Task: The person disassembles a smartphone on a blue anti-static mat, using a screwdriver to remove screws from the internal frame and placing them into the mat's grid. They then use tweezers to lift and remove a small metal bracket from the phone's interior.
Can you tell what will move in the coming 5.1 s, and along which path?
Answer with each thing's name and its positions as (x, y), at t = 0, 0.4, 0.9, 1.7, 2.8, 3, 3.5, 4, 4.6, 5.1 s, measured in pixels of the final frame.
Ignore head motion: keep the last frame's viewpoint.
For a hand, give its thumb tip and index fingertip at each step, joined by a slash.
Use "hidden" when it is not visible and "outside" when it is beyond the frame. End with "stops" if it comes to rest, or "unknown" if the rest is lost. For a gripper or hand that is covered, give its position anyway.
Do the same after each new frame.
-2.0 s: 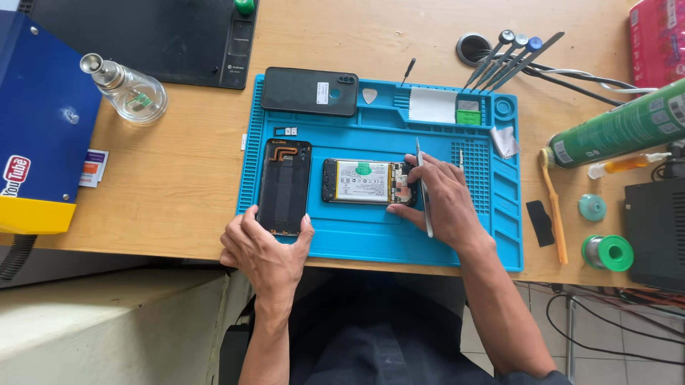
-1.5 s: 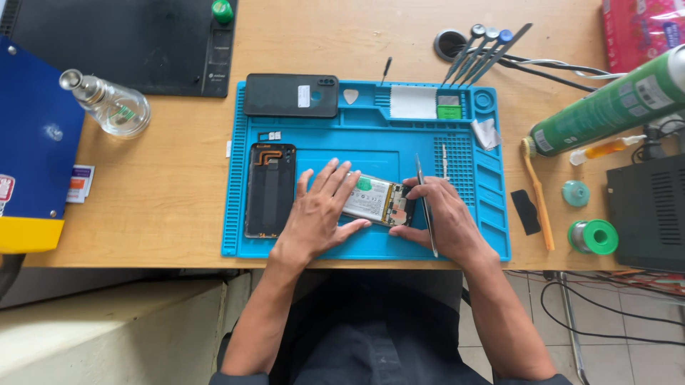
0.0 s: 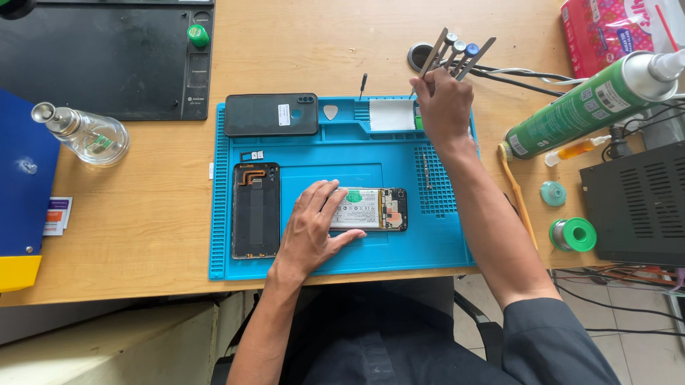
opened smartphone with exposed battery: (362, 209) (363, 209) (364, 209) (364, 211) (378, 221) stops
metal tweezers: (429, 61) (410, 82) stops
left hand: (362, 234)/(345, 189) (363, 233)/(346, 192) (362, 233)/(347, 193) (368, 237)/(340, 183) (366, 272)/(357, 230) (369, 270)/(360, 230) (368, 268)/(366, 239) (367, 266)/(345, 268) (367, 266)/(343, 270) (354, 272)/(342, 275)
right hand: (412, 78)/(422, 84) (428, 74)/(449, 54) (423, 78)/(440, 69) (421, 89)/(433, 100) (383, 274)/(402, 204) (384, 273)/(398, 206) (398, 201)/(387, 197) (408, 203)/(386, 197) (411, 210)/(387, 199) (362, 273)/(394, 229)

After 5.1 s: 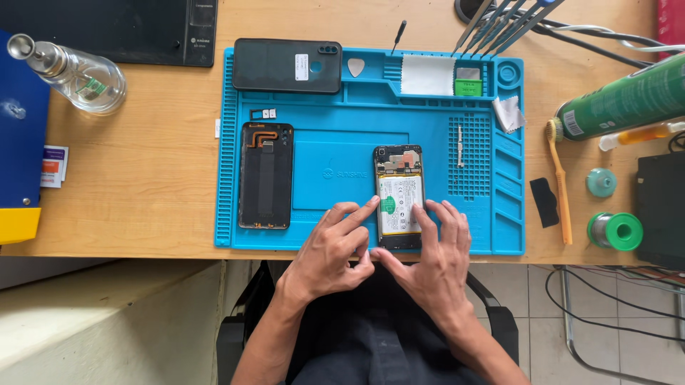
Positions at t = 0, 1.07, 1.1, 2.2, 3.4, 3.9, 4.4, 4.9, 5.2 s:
silver screwdriver with black cap: (483, 27) (483, 27) (483, 27) (490, 26) (519, 204) (514, 197) (582, 201) (577, 170) (591, 172)
left hand: (368, 251)/(355, 254) (363, 230)/(361, 173) (363, 229)/(359, 175) (368, 230)/(358, 179) (365, 228)/(362, 182) (366, 228)/(362, 184) (379, 236)/(365, 186) (504, 156)/(514, 143) (517, 145)/(502, 146)
right hand: (375, 251)/(416, 208) (428, 237)/(431, 176) (428, 237)/(431, 175) (475, 39)/(509, 1) (482, 197)/(559, 192) (480, 187)/(546, 187) (553, 186)/(608, 208) (543, 165)/(591, 173) (552, 166)/(602, 175)

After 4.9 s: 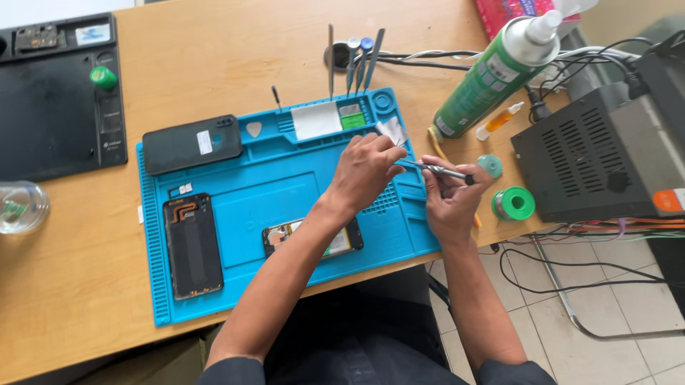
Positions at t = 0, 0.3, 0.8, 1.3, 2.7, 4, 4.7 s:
silver screwdriver with black cap: (439, 170) (447, 169) (457, 208) (421, 186) (367, 127) (407, 111) (409, 117)
thin metal bracket strip: (362, 169) (362, 169) (362, 169) (362, 169) (360, 148) stops
left hand: (400, 169)/(401, 156) (411, 157)/(399, 160) (399, 157)/(401, 157) (293, 223)/(292, 202) (285, 265)/(278, 254) stops
right hand: (424, 170)/(459, 168) (431, 169)/(467, 168) (434, 202)/(491, 197) (412, 188)/(432, 156) (373, 147)/(361, 119) (397, 131)/(406, 108) (398, 134)/(408, 115)

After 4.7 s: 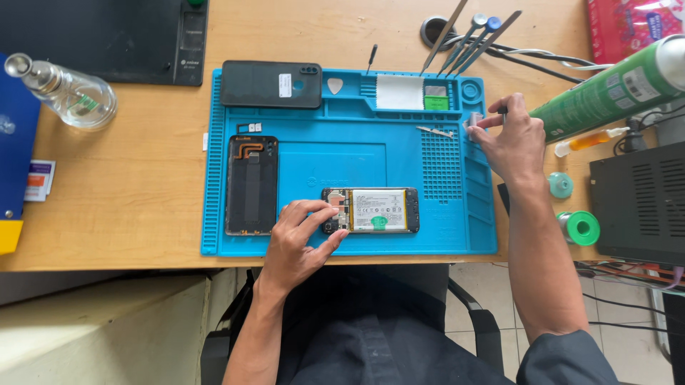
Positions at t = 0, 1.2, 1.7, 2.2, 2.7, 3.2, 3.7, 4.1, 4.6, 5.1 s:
silver screwdriver with black cap: (495, 114) (392, 211) (436, 192) (469, 191) (450, 184) (438, 176) (431, 175) (429, 174) (437, 178) (433, 173)
left hand: (344, 229)/(340, 213) (348, 235)/(338, 185) (356, 237)/(342, 183) (352, 237)/(346, 182) (343, 234)/(337, 182) stops
right hand: (476, 129)/(493, 113) (369, 220)/(413, 185) (416, 190)/(473, 174) (452, 188)/(520, 179) (431, 187)/(477, 163) (428, 180)/(436, 169) (424, 191)/(432, 160) (415, 189)/(423, 158) (420, 184)/(433, 173) (410, 190)/(440, 161)

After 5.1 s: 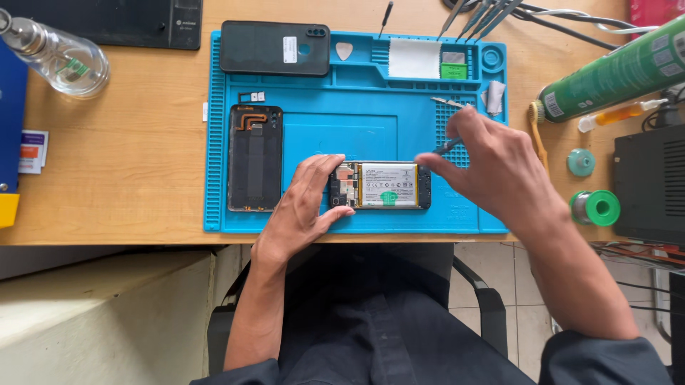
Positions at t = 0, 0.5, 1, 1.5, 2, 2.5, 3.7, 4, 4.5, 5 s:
silver screwdriver with black cap: (447, 147) (445, 157) (450, 151) (452, 150) (457, 152) (453, 153) (458, 155) (458, 154) (457, 153) (451, 159)
left hand: (353, 211)/(343, 156) (354, 211)/(344, 157) (354, 211)/(343, 158) (384, 200)/(383, 139) (408, 156)/(411, 145) (414, 161)/(415, 154) (403, 141)/(409, 141) (386, 130)/(398, 122) (378, 126)/(392, 113) (380, 124)/(394, 117)
right hand: (422, 164)/(456, 133) (445, 167)/(432, 159) (442, 151)/(453, 144) (439, 150)/(452, 125) (446, 156)/(457, 131) (447, 166)/(453, 142) (445, 154)/(453, 137) (445, 160)/(449, 146) (440, 154)/(458, 131) (443, 181)/(440, 143)

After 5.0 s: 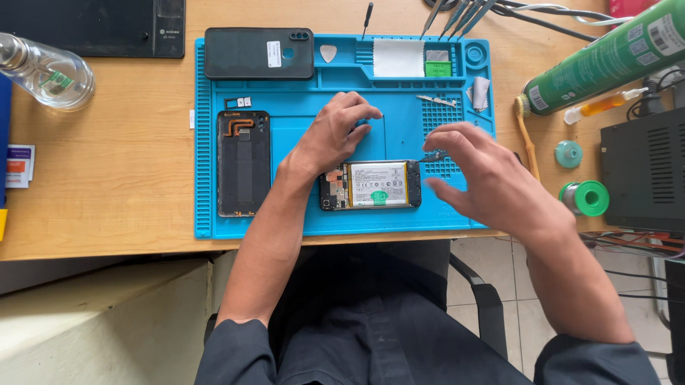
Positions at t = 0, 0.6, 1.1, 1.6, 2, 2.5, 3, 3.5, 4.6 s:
silver screwdriver with black cap: (437, 156) (438, 152) (438, 152) (443, 151) (453, 152) (469, 156) (451, 159) (448, 163) (440, 166)
left hand: (367, 125)/(381, 118) (368, 126)/(381, 120) (368, 126)/(382, 123) (372, 132)/(384, 128) (401, 156)/(406, 144) (406, 149)/(403, 146) (404, 141)/(405, 140) (378, 127)/(387, 123) (376, 128)/(386, 123)
right hand: (430, 178)/(425, 141) (426, 158)/(431, 122) (432, 165)/(430, 130) (448, 158)/(430, 129) (445, 159)/(453, 136) (454, 163)/(487, 120) (441, 167)/(457, 139) (435, 164)/(444, 145) (434, 166)/(433, 153)

